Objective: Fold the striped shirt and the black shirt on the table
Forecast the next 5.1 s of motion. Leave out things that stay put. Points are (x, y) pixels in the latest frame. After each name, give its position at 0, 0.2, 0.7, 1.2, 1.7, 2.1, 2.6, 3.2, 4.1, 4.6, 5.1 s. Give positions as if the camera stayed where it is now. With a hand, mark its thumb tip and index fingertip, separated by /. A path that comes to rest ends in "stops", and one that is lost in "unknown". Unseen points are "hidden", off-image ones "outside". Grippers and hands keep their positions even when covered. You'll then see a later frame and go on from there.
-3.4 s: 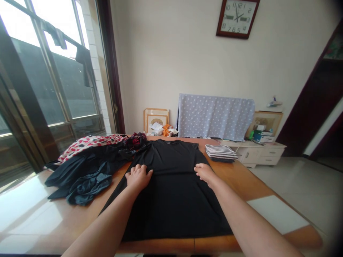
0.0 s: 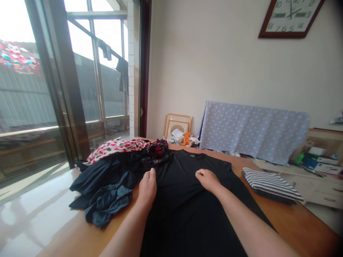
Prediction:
black short-sleeved shirt: (184, 194) (188, 195) (192, 201) (192, 201) (192, 201) (192, 201) (192, 201) (192, 201) (192, 201) (195, 206) (199, 208)
left hand: (154, 170)/(158, 175) (168, 180)/(167, 184) (167, 188)/(161, 180) unknown
right hand: (198, 175)/(196, 176) (199, 176)/(197, 174) (216, 182)/(216, 178) (218, 192)/(219, 185) (208, 247)/(199, 220) (214, 255)/(205, 224) (235, 234)/(230, 214) (247, 236)/(241, 217) (249, 234)/(243, 218) (289, 250)/(273, 241) outside

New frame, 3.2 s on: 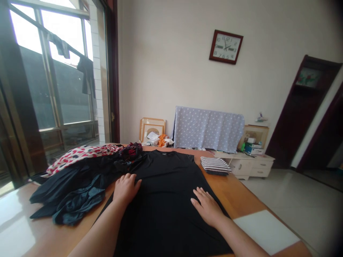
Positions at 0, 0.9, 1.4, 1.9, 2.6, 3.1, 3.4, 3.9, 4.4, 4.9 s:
left hand: (141, 180)/(137, 178) (141, 190)/(137, 189) (165, 215)/(166, 213) outside/(186, 249) (181, 245)/(184, 247) (183, 255)/(184, 242) outside (170, 222)/(171, 227) (135, 217)/(124, 203) (134, 219)/(123, 203)
right hand: (193, 200)/(193, 191) (195, 198)/(195, 191) (211, 198)/(207, 197) (226, 213)/(229, 222) (213, 255)/(211, 250) (213, 239)/(214, 247) (215, 251)/outside (214, 221)/(208, 213) (209, 225)/(210, 208) unknown

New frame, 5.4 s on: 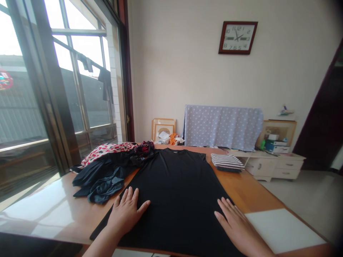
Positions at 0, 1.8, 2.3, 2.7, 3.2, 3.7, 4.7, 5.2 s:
left hand: (149, 204)/(138, 190) (160, 177)/(156, 175) (160, 174)/(157, 174) (158, 174)/(156, 174) (160, 173)/(154, 170) (160, 174)/(154, 169) unknown

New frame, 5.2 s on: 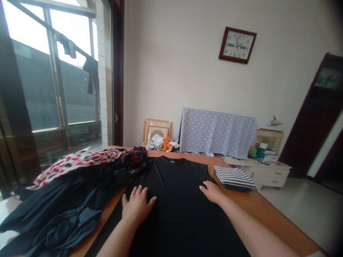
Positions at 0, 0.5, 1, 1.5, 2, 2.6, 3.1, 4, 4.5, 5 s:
black short-sleeved shirt: (171, 202) (171, 202) (171, 202) (168, 200) (168, 202) (168, 202) (168, 201) (167, 200) (164, 200) (164, 201)
right hand: (202, 187)/(204, 182) (185, 176)/(185, 178) (152, 167)/(152, 169) (143, 171)/(145, 170) (150, 175)/(152, 176) (158, 170)/(157, 173) unknown

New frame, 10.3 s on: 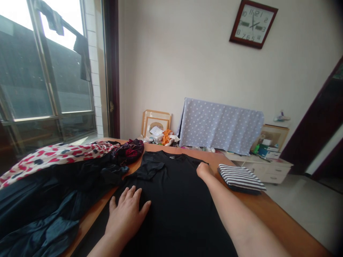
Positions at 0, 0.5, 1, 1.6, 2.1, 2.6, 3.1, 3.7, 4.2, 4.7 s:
left hand: (148, 201)/(141, 190) (148, 202)/(141, 191) (148, 203)/(141, 191) (148, 202)/(141, 191) (148, 202)/(141, 191) (148, 202)/(141, 191) (148, 202)/(141, 191) (149, 202)/(141, 190) (134, 193)/(128, 192) (137, 205)/(129, 202)
right hand: (199, 167)/(200, 167) (213, 159)/(212, 159) unknown

